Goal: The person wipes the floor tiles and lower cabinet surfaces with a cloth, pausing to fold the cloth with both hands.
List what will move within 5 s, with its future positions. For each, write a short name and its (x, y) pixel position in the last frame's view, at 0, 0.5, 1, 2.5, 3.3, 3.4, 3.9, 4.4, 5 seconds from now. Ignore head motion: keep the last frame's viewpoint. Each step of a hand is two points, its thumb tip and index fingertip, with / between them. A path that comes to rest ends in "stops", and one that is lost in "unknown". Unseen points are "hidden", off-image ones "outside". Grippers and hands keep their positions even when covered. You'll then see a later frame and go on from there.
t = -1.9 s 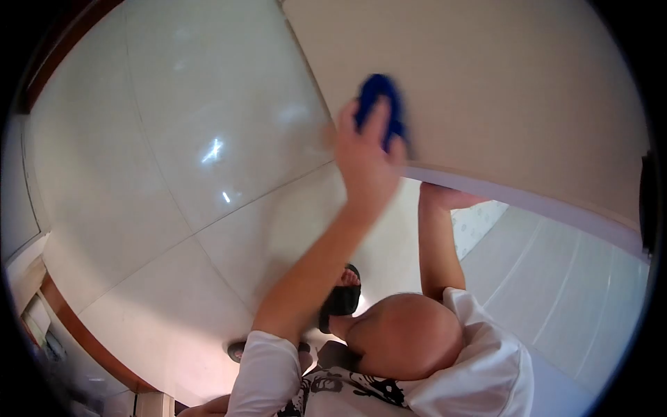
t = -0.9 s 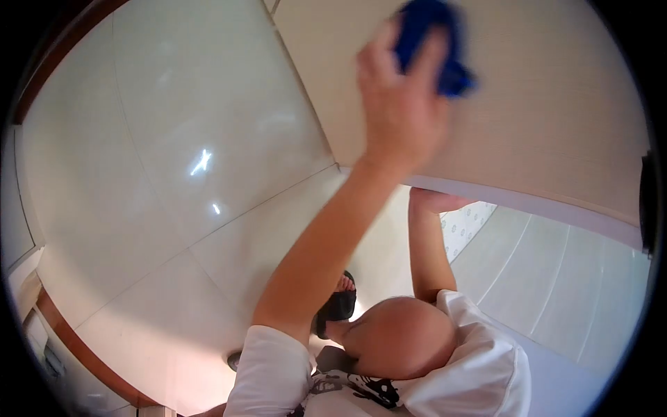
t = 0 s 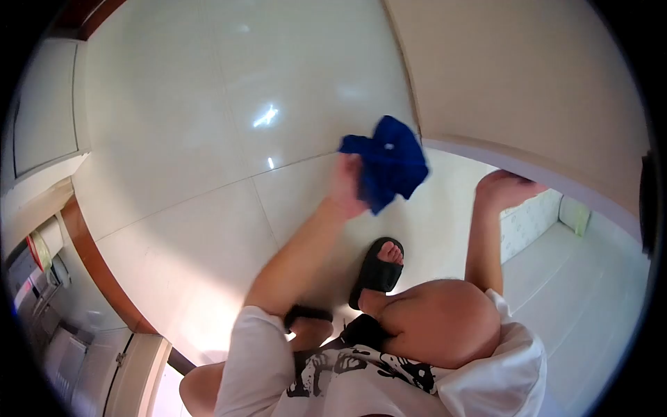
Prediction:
blue cleaning cloth: (388, 163) (157, 267) (129, 292) (170, 336) (153, 289) (160, 284) (146, 307) (170, 263) (194, 345)
left hand: (350, 138)/(391, 143) (160, 265)/(155, 249) (132, 293)/(124, 291) (171, 335)/(162, 338) (158, 286)/(145, 284) (166, 282)/(152, 278) (148, 307)/(139, 309) (179, 264)/(163, 257) (197, 344)/(187, 346)
right hand: (542, 170)/(545, 152) (285, 259)/(258, 257) (203, 235)/(199, 231) (207, 225)/(200, 218) stops

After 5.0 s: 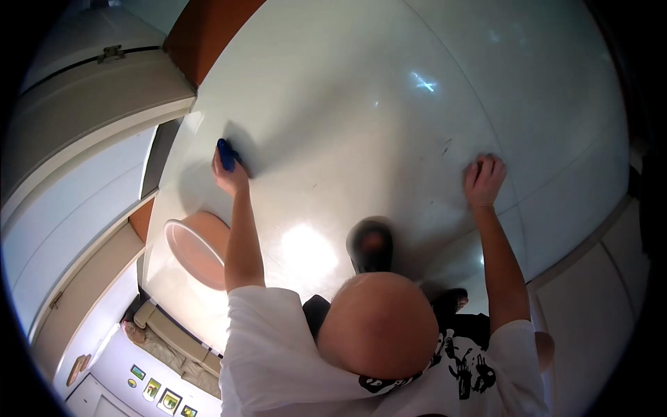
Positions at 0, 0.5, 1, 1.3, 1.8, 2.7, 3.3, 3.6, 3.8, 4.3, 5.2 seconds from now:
blue cleaning cloth: (227, 155) (329, 151) (219, 207) (279, 177) (321, 139) (293, 94) (436, 152) (388, 47) (448, 61) (454, 167) (451, 201)
left hand: (230, 158)/(217, 146) (331, 162)/(329, 137) (227, 205)/(212, 199) (290, 185)/(277, 165) (315, 149)/(313, 123) (303, 102)/(296, 78) (428, 164)/(451, 150) (389, 56)/(395, 30) (446, 70)/(464, 53) (446, 174)/(469, 166) (443, 212)/(466, 194)
right hand: (473, 165)/(479, 158) (473, 165)/(479, 159) (478, 162)/(483, 157) (474, 165)/(483, 157) (474, 167)/(484, 156) (475, 165)/(481, 160) (481, 167)/(485, 161) (481, 167)/(487, 160) (481, 168)/(487, 161) (487, 173)/(495, 167) (496, 181)/(502, 173)

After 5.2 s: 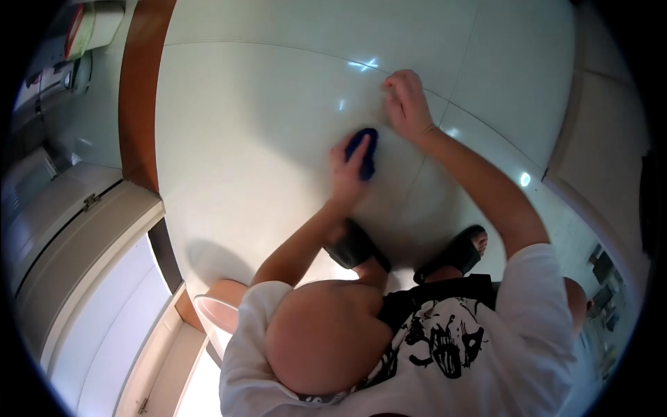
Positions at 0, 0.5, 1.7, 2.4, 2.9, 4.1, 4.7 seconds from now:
blue cleaning cloth: (363, 152) (302, 161) (406, 154) (454, 182) (493, 190) (533, 211) (520, 236)
left hand: (368, 167)/(368, 136) (307, 181)/(297, 138) (414, 176)/(405, 124) (444, 207)/(470, 175) (489, 212)/(504, 181) (476, 174)/(492, 155) (474, 172)/(490, 154)
right hand: (389, 100)/(385, 89) (523, 212)/(520, 203) (519, 212)/(524, 205) (532, 234)/(537, 232) (529, 219)/(537, 214) (520, 209)/(539, 203) (511, 233)/(526, 230)

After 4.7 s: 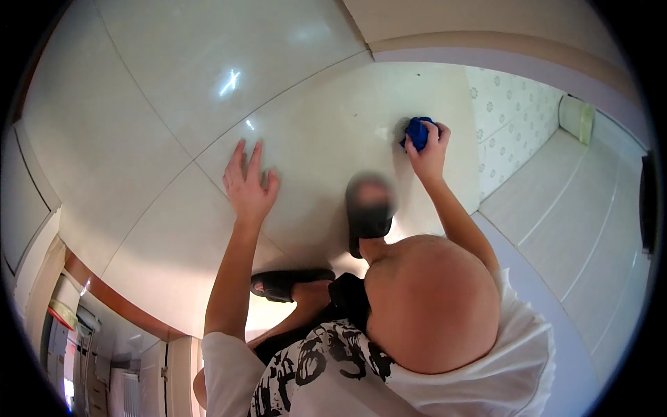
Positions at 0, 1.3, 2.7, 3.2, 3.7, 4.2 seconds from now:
blue cleaning cloth: (418, 133) (418, 90) (396, 95) (323, 159) (293, 153) hidden
left hand: (270, 172)/(259, 145) (250, 170)/(238, 144) (253, 164)/(243, 138) (243, 169)/(233, 143) (218, 195)/(210, 164) unknown
right hand: (404, 141)/(419, 120) (411, 99)/(417, 79) (374, 106)/(389, 77) (324, 173)/(314, 163) (290, 134)/(270, 144) unknown

